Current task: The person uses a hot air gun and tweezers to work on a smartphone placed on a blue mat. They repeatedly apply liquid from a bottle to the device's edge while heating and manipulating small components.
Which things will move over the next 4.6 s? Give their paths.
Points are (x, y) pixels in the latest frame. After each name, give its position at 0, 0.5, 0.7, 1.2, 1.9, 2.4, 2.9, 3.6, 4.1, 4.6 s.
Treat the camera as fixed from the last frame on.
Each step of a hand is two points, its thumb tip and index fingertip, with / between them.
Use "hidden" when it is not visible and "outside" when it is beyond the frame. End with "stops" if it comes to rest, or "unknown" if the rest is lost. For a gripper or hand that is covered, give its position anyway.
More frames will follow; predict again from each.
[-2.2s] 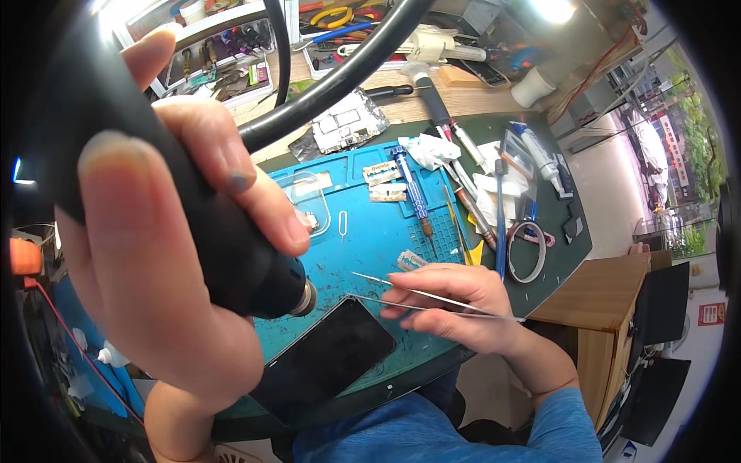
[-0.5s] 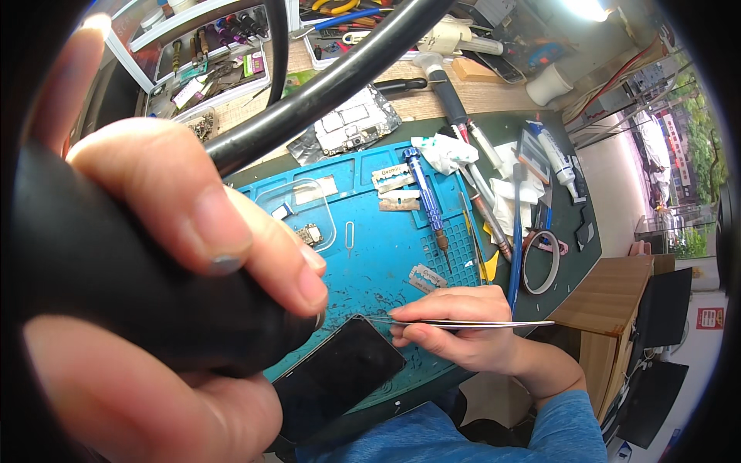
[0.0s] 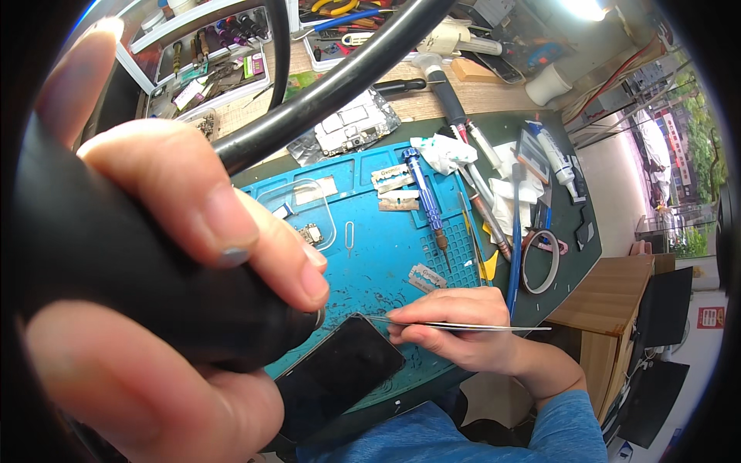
black hot air gun: (127, 260) (121, 268) (120, 258) (128, 245) (110, 213) (87, 214) (118, 364) hidden hidden hidden
metal tweezers: (457, 325) (453, 338) (453, 348) (457, 344) (484, 357) (489, 374) (490, 337) (485, 330) (489, 336) (521, 325)
right hand: (400, 338)/(391, 316) (395, 346)/(386, 323) (394, 351)/(386, 327) (408, 326)/(409, 305) (443, 343)/(451, 318) (478, 360)/(464, 338) (464, 315)/(470, 292) (469, 304)/(478, 285) (472, 307)/(485, 289) (484, 291)/(516, 264)

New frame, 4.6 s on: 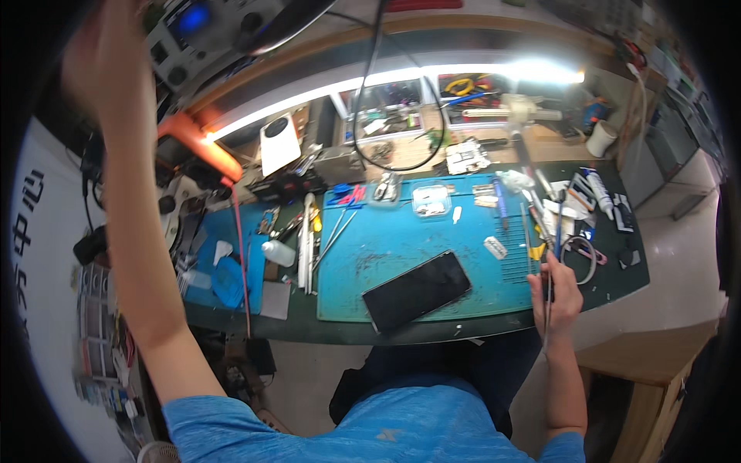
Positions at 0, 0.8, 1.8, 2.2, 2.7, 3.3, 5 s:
metal tweezers: (548, 306) (514, 310) (513, 313) (513, 314) (518, 315) (513, 312) (507, 311)
black smartphone: (417, 292) (417, 292) (417, 292) (417, 292) (417, 292) (396, 306) hidden
small translucent squeeze bottle: (279, 252) (366, 252) (392, 250) (379, 239) (367, 227) stops
right hand: (521, 276)/(541, 253) (489, 294)/(507, 267) (485, 305)/(501, 281) (486, 305)/(502, 278) (489, 304)/(506, 275) (477, 328)/(478, 297) (465, 325)/(464, 313)

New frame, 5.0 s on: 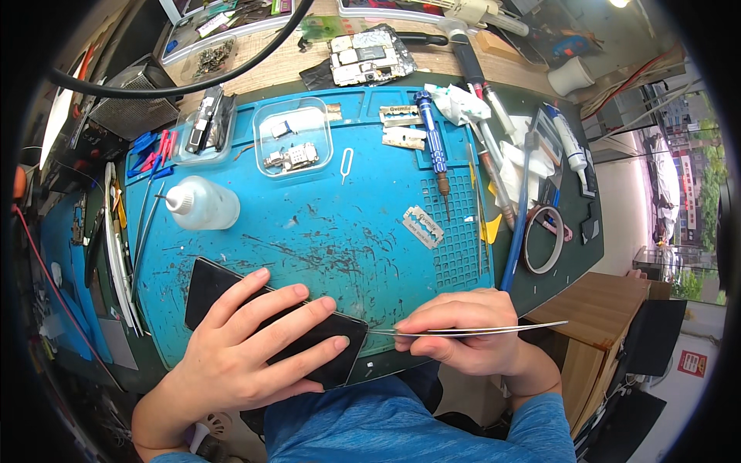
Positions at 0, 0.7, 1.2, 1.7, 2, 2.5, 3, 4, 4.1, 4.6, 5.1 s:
metal tweezers: (469, 331) (469, 330) (468, 333) (454, 397) (457, 430) (442, 371) (429, 374) stops
right hand: (402, 351)/(398, 329) (403, 350)/(396, 327) (403, 353)/(397, 328) (405, 403)/(398, 381) (409, 442)/(402, 421) (393, 353)/(406, 331) (387, 352)/(390, 335) stops

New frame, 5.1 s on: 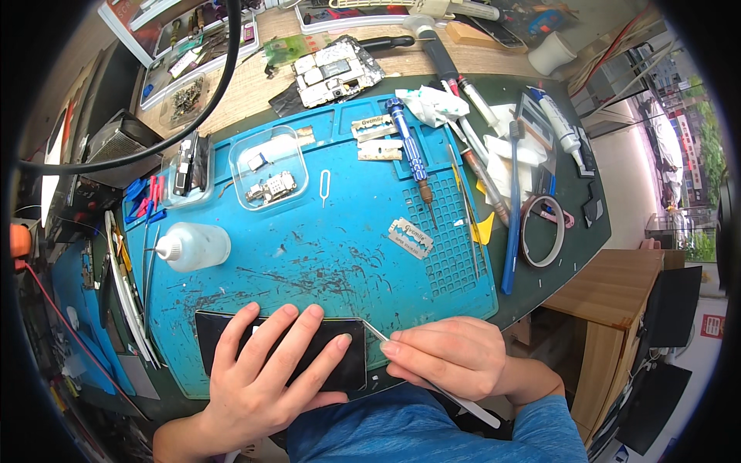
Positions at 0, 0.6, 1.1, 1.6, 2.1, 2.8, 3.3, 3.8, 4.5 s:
small translucent squeeze bottle: (195, 247) (195, 247) (234, 285) (293, 318) (297, 317) (300, 321) (235, 278) (231, 284) (231, 284)
left hand: (343, 394)/(338, 341) (242, 368)/(209, 346) (235, 295)/(220, 253) (268, 325)/(292, 301) (273, 325)/(295, 303) (275, 323)/(296, 307) (236, 298)/(210, 232) (345, 394)/(332, 338) (345, 392)/(334, 338)

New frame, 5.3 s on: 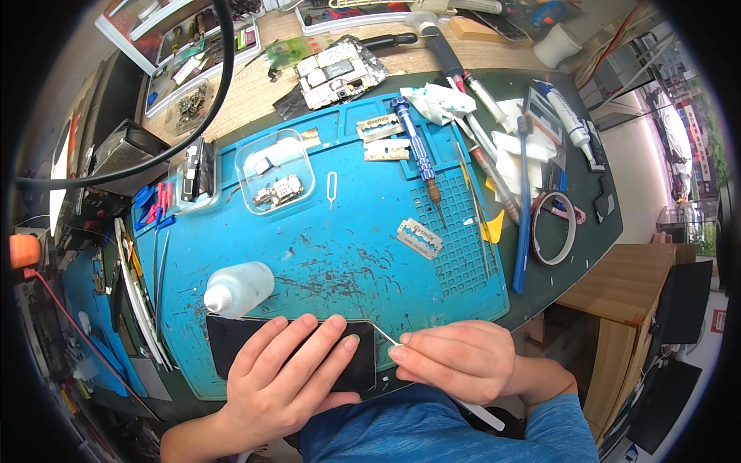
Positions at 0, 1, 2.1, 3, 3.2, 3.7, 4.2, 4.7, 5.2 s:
metal tweezers: hidden (435, 381) (433, 381) (432, 381) (433, 382) (441, 417) (450, 380) stops

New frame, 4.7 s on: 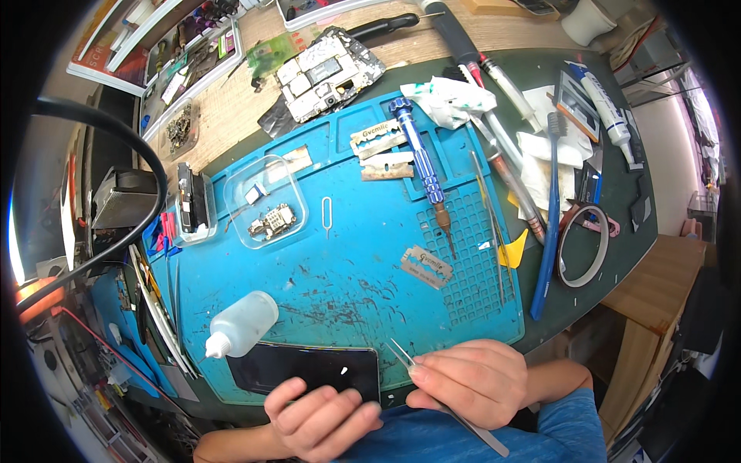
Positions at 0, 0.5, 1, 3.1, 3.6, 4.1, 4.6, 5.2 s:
metal tweezers: (447, 403) (448, 403) (451, 407) (460, 373) (458, 352) (446, 363) (450, 376) (464, 385)
black smartphone: (304, 374) (306, 375) (301, 373) (305, 412) stops
small translucent squeeze bottle: (243, 324) (243, 324) (243, 324) (189, 291) (163, 460) stops
left hand: (376, 421)/(364, 404) (390, 406)/(365, 364) (383, 403)/(364, 368) (224, 271)/(146, 231) unknown
right hand: (407, 394)/(412, 367) (407, 394)/(415, 366) (409, 400)/(404, 373) (414, 357)/(420, 345) (420, 341)/(427, 322) (404, 350)/(412, 331) (404, 361)/(411, 341) (409, 380)/(409, 351)

